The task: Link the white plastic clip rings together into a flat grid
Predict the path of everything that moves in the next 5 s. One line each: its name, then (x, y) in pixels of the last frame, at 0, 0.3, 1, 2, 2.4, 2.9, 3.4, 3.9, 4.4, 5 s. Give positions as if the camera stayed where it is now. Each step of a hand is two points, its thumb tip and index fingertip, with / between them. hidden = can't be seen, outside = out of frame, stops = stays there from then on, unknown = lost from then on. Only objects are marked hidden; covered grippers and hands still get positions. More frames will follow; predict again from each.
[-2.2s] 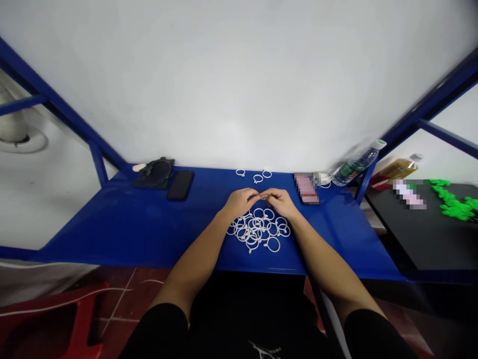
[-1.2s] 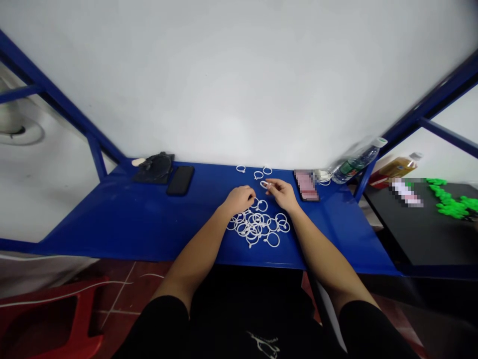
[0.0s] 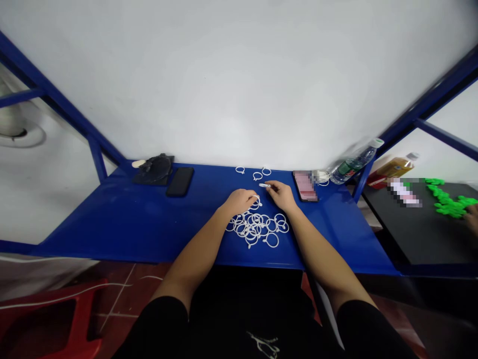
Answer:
white plastic clip ring: (255, 200) (255, 201) (254, 194) (260, 189) (262, 193) (245, 176) stops
white plastic clip ring: hidden hidden (253, 203) (253, 203) (253, 203) (253, 203) (257, 200) (261, 195) stops
left hand: (257, 196)/(258, 200) (256, 197)/(257, 200) (254, 191)/(254, 196) (257, 189)/(259, 190) (259, 195)/(261, 193) (245, 183)/(245, 176) (251, 190)/(252, 186) (254, 195)/(256, 190) (244, 204)/(247, 200) (245, 198)/(246, 200)
right hand: (268, 189)/(264, 183) (269, 192)/(263, 184) (263, 192)/(259, 187) (266, 189)/(260, 184) (269, 191)/(262, 191) (258, 198)/(252, 196) (258, 204)/(251, 200) (263, 191)/(259, 193) (271, 192)/(267, 195) (268, 189)/(262, 189)

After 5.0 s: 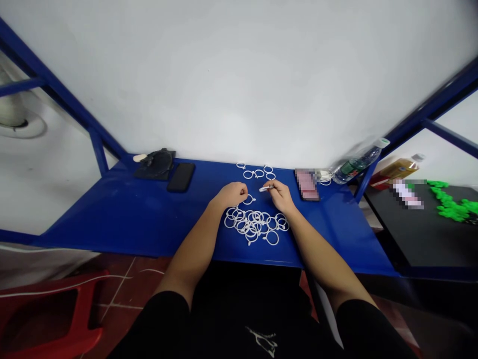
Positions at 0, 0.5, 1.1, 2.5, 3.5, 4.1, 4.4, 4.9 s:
white plastic clip ring: (264, 189) (260, 189) (257, 188) (252, 181) stops
white plastic clip ring: (247, 199) (249, 197) (250, 192) (259, 195) (232, 171) stops
white plastic clip ring: hidden hidden hidden hidden (233, 201) (234, 197) (250, 189) (258, 189)
left hand: (246, 195)/(247, 197) (248, 192)/(248, 193) (248, 188)/(249, 189) (256, 191)/(256, 193) (237, 178)/(238, 175) (232, 195)/(230, 195) (249, 186)/(250, 183) (256, 189)/(260, 186)
right hand: (270, 187)/(263, 187) (264, 190)/(260, 187) (261, 194)/(255, 190) (263, 192)/(255, 190) (258, 198)/(253, 196) (256, 201)/(251, 198) (254, 201)/(250, 188) (259, 192)/(261, 200)

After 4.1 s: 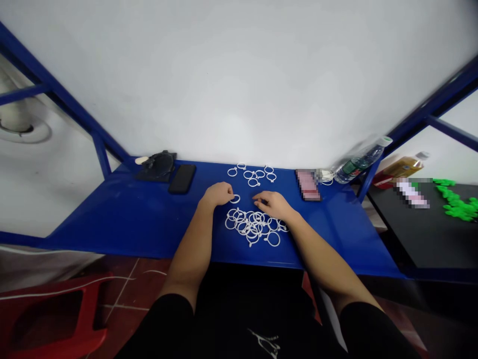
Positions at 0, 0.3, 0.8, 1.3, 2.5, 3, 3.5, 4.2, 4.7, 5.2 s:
white plastic clip ring: (235, 198) (251, 190) (259, 190) (259, 192) (236, 182) (239, 177) stops
white plastic clip ring: hidden hidden hidden hidden hidden hidden (243, 204) (254, 195) (256, 192) (232, 176)
left hand: (233, 196)/(231, 196) (249, 187)/(250, 184) (256, 190)/(261, 187) (256, 192)/(261, 190) (238, 184)/(242, 182) (248, 200)/(247, 193) (246, 197)/(243, 200) (256, 198)/(257, 195) (253, 192)/(258, 192) (233, 177)/(237, 172)
right hand: (256, 202)/(252, 199) (255, 202)/(250, 189) (260, 193)/(262, 200) (259, 193)/(262, 201) (259, 195)/(257, 192) (258, 197)/(256, 194) (257, 198)/(255, 196) (258, 197)/(255, 195) (257, 194)/(260, 199) (257, 197)/(255, 197)

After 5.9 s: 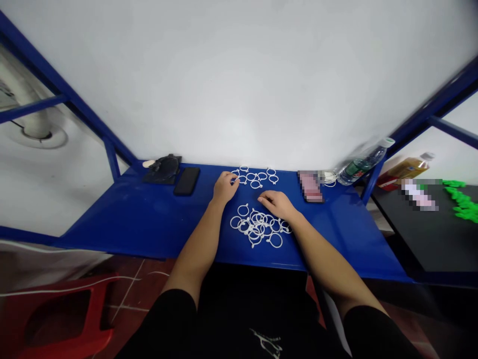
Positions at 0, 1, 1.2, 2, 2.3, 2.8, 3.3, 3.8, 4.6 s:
white plastic clip ring: (243, 210) (256, 200) (257, 197) (262, 194) (263, 194) (261, 196) (262, 194) (266, 187) (263, 179)
left hand: (238, 180)/(238, 178) (259, 193)/(260, 194) (253, 186)/(254, 186) (239, 182)/(235, 174) (244, 182)/(243, 177) (258, 198)/(261, 197) (260, 195)/(261, 195) (260, 203)/(259, 198) (260, 204)/(257, 207)
right hand: (259, 198)/(259, 201) (259, 201)/(260, 202) (262, 201)/(263, 203) (266, 197)/(258, 193) (264, 196)/(259, 195) (266, 197)/(260, 198) (269, 197)/(260, 194) (270, 194)/(262, 188) (265, 194)/(261, 187)

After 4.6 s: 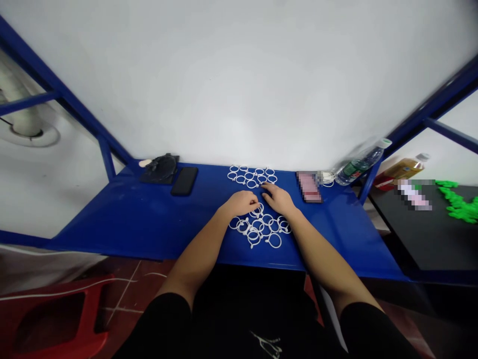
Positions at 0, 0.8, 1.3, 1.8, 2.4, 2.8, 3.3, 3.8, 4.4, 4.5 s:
white plastic clip ring: (258, 207) (261, 192) (261, 194) (265, 190) (263, 184) stops
white plastic clip ring: hidden (256, 207) (256, 207) (256, 207) (257, 205) (255, 192) (258, 191) (261, 197) (263, 196) (259, 191)
left hand: (259, 204)/(256, 207) (258, 193)/(254, 198) (260, 193)/(253, 202) (260, 199)/(259, 195) (259, 201)/(256, 203) (255, 189)/(254, 192) (256, 191)/(256, 191) (258, 194)/(258, 198) (260, 197)/(258, 200) (254, 194)/(253, 195)

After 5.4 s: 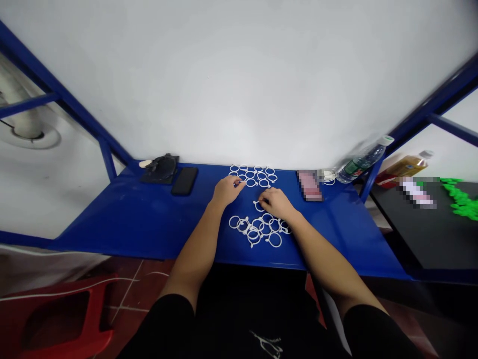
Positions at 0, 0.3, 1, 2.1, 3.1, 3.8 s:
white plastic clip ring: (259, 205) (261, 194) (262, 200) (239, 186) hidden hidden
white plastic clip ring: (267, 217) (267, 217) (267, 217) (265, 206) (259, 199) (257, 193)
left hand: (245, 184)/(242, 182) (258, 193)/(256, 198) (262, 199)/(260, 202) (241, 187)/(244, 183) (257, 196)/(257, 197) (253, 195)/(259, 195)

